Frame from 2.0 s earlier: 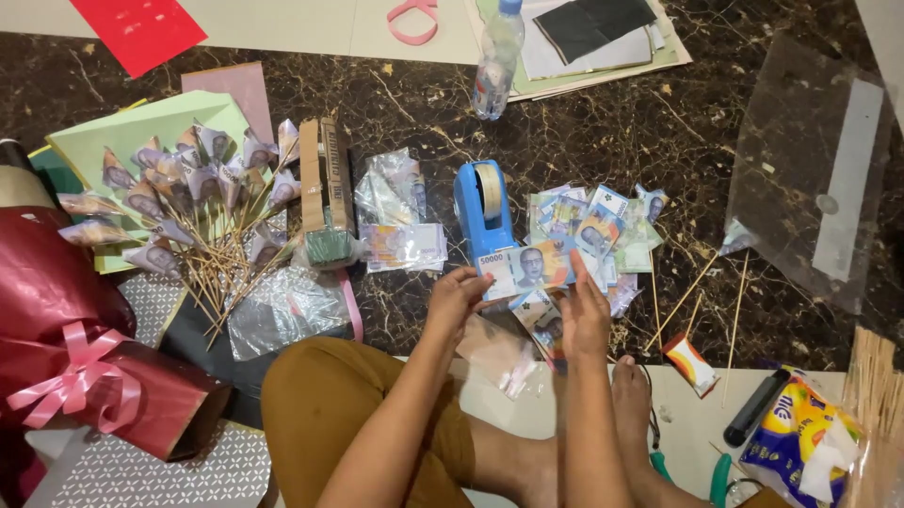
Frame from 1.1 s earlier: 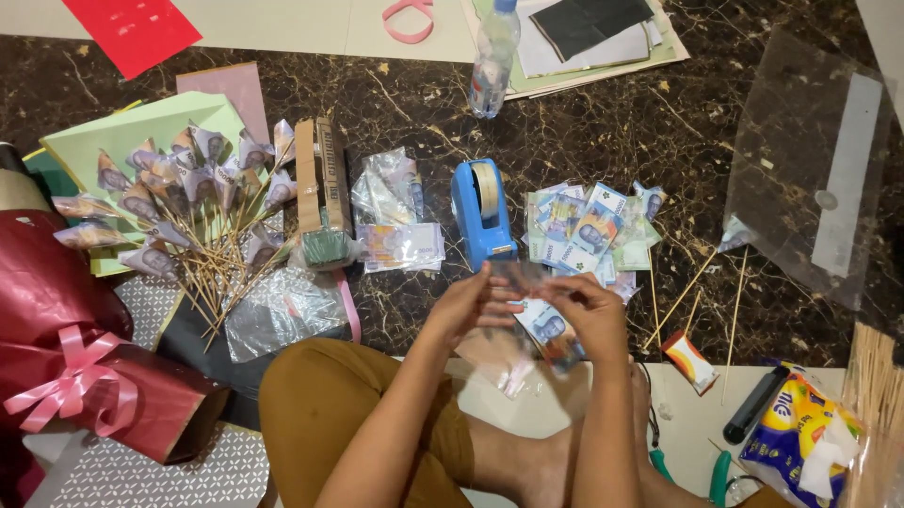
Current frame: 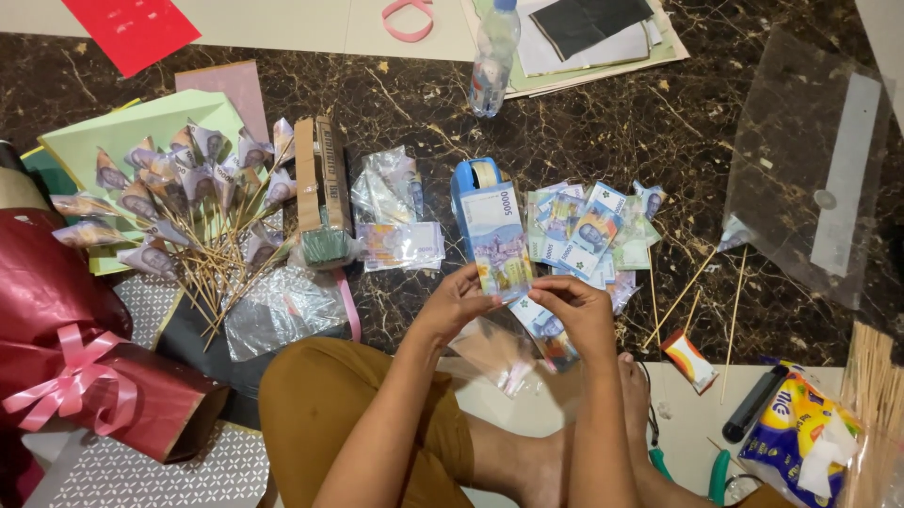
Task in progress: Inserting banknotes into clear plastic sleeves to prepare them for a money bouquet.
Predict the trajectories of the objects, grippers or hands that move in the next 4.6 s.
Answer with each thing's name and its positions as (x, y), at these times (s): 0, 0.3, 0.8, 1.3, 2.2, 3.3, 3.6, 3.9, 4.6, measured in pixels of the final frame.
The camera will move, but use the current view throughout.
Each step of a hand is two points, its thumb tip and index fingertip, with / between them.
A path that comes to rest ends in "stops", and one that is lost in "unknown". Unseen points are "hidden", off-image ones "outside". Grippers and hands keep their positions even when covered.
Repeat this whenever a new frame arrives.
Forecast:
blue 50000 banknote in clear sleeve: (497, 243) (510, 237) (509, 233) (516, 237) (513, 242) (519, 248) (524, 247) (528, 246) (534, 245)
left hand: (502, 305)/(500, 263) (490, 280)/(490, 248) (494, 282)/(482, 242) (496, 283)/(487, 247) (477, 272)/(470, 241) (479, 269)/(470, 250) (489, 275)/(473, 245) stops
right hand: (531, 297)/(536, 287) (539, 290)/(546, 280) (536, 282)/(552, 285) (529, 292)/(524, 281) (509, 297)/(511, 275) (486, 295)/(491, 263) (490, 291)/(502, 255) (495, 292)/(510, 256) (499, 293)/(509, 253)

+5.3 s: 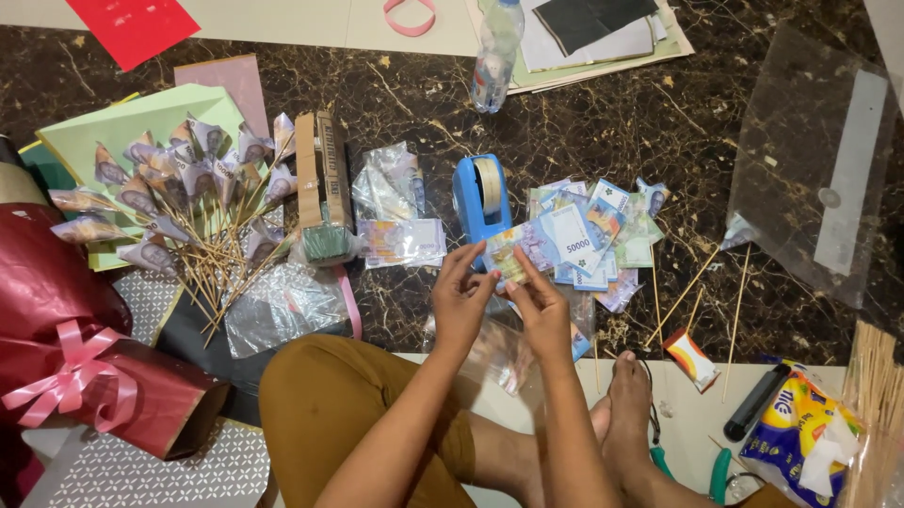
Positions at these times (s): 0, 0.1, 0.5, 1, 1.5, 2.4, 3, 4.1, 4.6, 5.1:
blue 50000 banknote in clear sleeve: (538, 247) (538, 246) (544, 243) (543, 246) (547, 245) (556, 251) (558, 250) (484, 209) stops
left hand: (496, 274)/(480, 240) (495, 273)/(479, 239) (503, 282)/(487, 236) (501, 282)/(487, 236) (505, 282)/(488, 238) (511, 284)/(496, 239) (507, 287)/(502, 247) (459, 253)/(439, 214) stops
right hand: (512, 284)/(520, 248) (511, 283)/(518, 252) (516, 282)/(519, 256) (523, 283)/(528, 245) (522, 279)/(532, 243) (518, 277)/(525, 255) (520, 281)/(529, 258) (503, 237)/(508, 238) (515, 246)/(516, 242) (507, 259)/(507, 256)

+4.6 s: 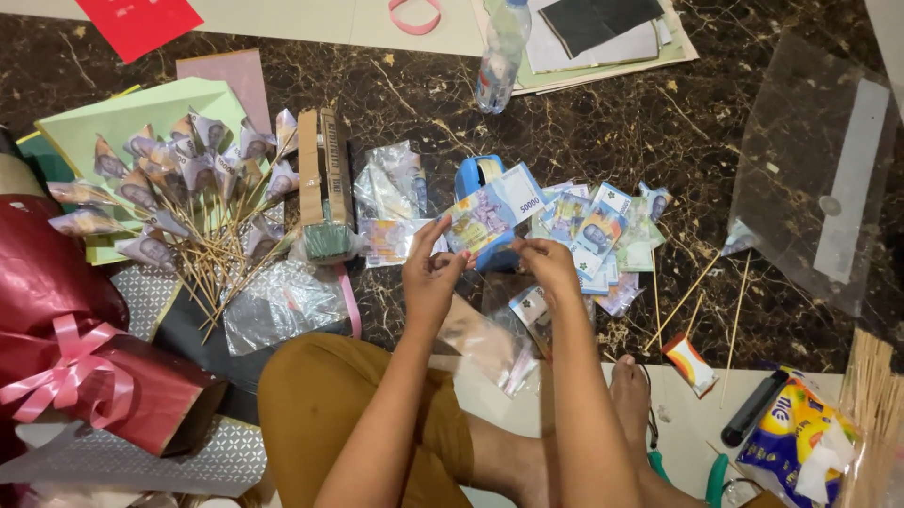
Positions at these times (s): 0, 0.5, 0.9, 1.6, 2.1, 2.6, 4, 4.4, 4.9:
blue 50000 banknote in clear sleeve: (492, 212) (496, 215) (503, 220) (527, 257) (515, 266) (517, 271) (539, 297) (545, 312) (468, 294)
left hand: (465, 253)/(445, 216) (468, 255)/(449, 217) (473, 259)/(455, 219) (497, 283)/(498, 242) (503, 288)/(508, 250) (505, 291)/(514, 251) (512, 311)/(528, 274) (506, 315)/(532, 282) (432, 289)/(455, 267)
right hand: (519, 249)/(521, 245) (511, 262)/(511, 259) (529, 267)/(528, 270) (532, 269)/(549, 234) (521, 276)/(528, 252) (523, 274)/(529, 257) (524, 301)/(528, 254) (543, 328)/(538, 279) (544, 338)/(562, 312)

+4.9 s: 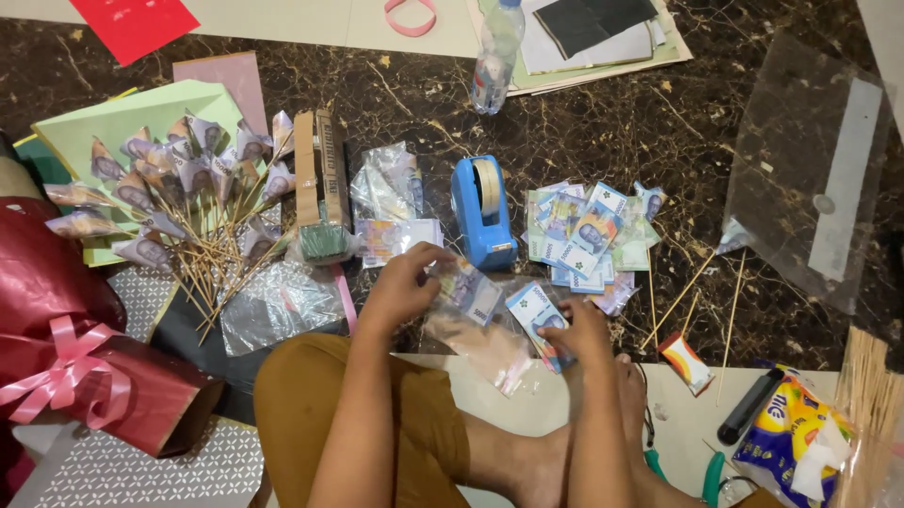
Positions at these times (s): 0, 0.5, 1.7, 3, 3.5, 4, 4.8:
blue 50000 banknote in clear sleeve: (466, 289) (500, 313) (593, 241) stops
blue 50000 banknote: (541, 325) (541, 325) (547, 318) (504, 286) (503, 272) (513, 279) (511, 299)
clear plastic sleeve: hidden hidden (461, 319) (455, 244) (459, 255) (459, 263) (477, 266)
left hand: (430, 285)/(453, 264) (466, 288)/(483, 277) (439, 294)/(439, 294) (478, 264)/(478, 247) (480, 268)/(473, 258) (477, 260)/(474, 254) (483, 271)/(477, 259)
right hand: (542, 335)/(560, 309) (525, 323)/(526, 306) (549, 319)/(560, 307) (525, 279)/(529, 275) (529, 276)/(538, 261) (538, 278)/(549, 252) (529, 293)/(538, 261)

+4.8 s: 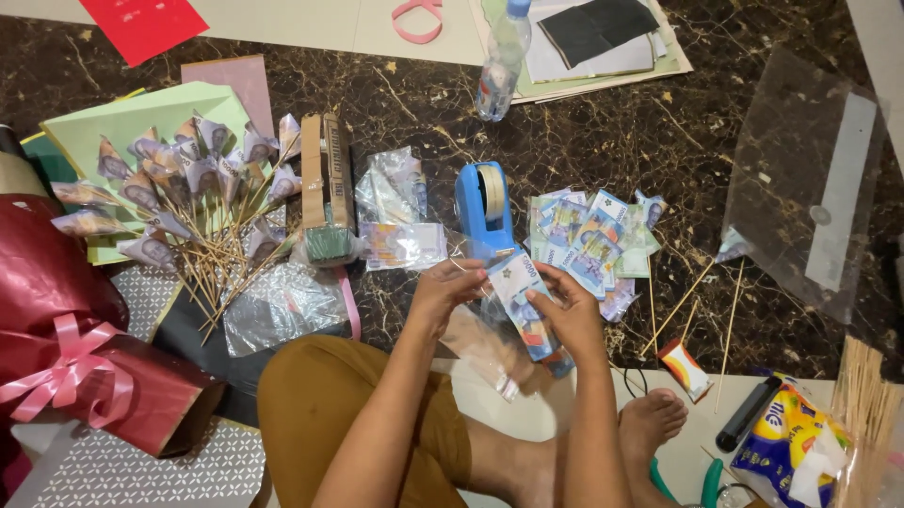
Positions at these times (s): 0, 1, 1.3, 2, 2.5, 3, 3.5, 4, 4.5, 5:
blue 50000 banknote: (525, 305) (523, 307) (522, 305) (498, 277) (495, 276) (497, 279) (501, 281) (502, 277) (497, 280) (494, 286)
clear plastic sleeve: (477, 271) (506, 290) (510, 292) (495, 275) (493, 275) (497, 279) (501, 281) (502, 277) (497, 280) (494, 286)
left hand: (483, 276)/(477, 264) (497, 287)/(494, 266) (498, 289)/(494, 270) (472, 267)/(464, 251) (472, 263)/(462, 251) (476, 268)/(465, 255) (484, 274)/(474, 264) (490, 274)/(476, 275) (492, 295)/(480, 287) (498, 306)/(488, 305)
right hand: (529, 298)/(537, 266) (525, 299)/(539, 264) (522, 294)/(537, 263) (523, 291)/(532, 284) (521, 284)/(529, 276) (521, 285)/(530, 275) (525, 284)/(533, 278) (527, 282)/(533, 277) (519, 292)/(528, 279) (510, 288)/(523, 281)

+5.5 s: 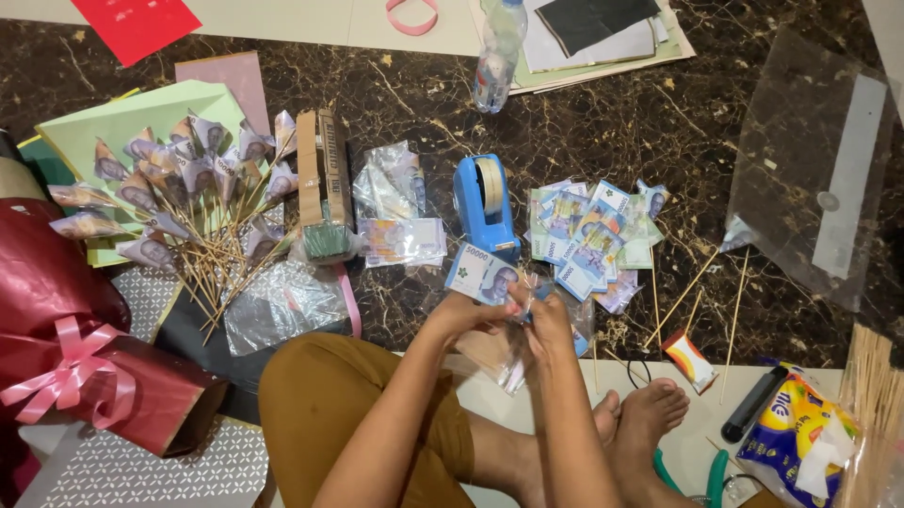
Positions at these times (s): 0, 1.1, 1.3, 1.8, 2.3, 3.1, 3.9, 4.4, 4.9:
blue 50000 banknote: (496, 284) (503, 280) (505, 282) (502, 284) (495, 279) (495, 277) (525, 260) (532, 272) (588, 254)
clear plastic sleeve: (496, 284) (503, 280) (505, 282) (502, 284) (495, 279) (495, 277) (525, 260) (532, 272) (588, 254)
left hand: (512, 309)/(495, 298) (481, 262)/(478, 255) (487, 267)/(483, 260) (488, 271)/(484, 271) (487, 267)/(480, 276) (495, 274)/(488, 273) (489, 282)/(479, 273) (492, 282)/(485, 275) (500, 344)/(506, 323)
right hand: (513, 288)/(520, 292) (513, 284)/(527, 281) (510, 286)/(522, 288) (507, 285)/(518, 287) (513, 289)/(519, 291) (510, 283)/(518, 287) (520, 275)/(493, 266) (563, 284)/(577, 265) (546, 310)/(560, 306)

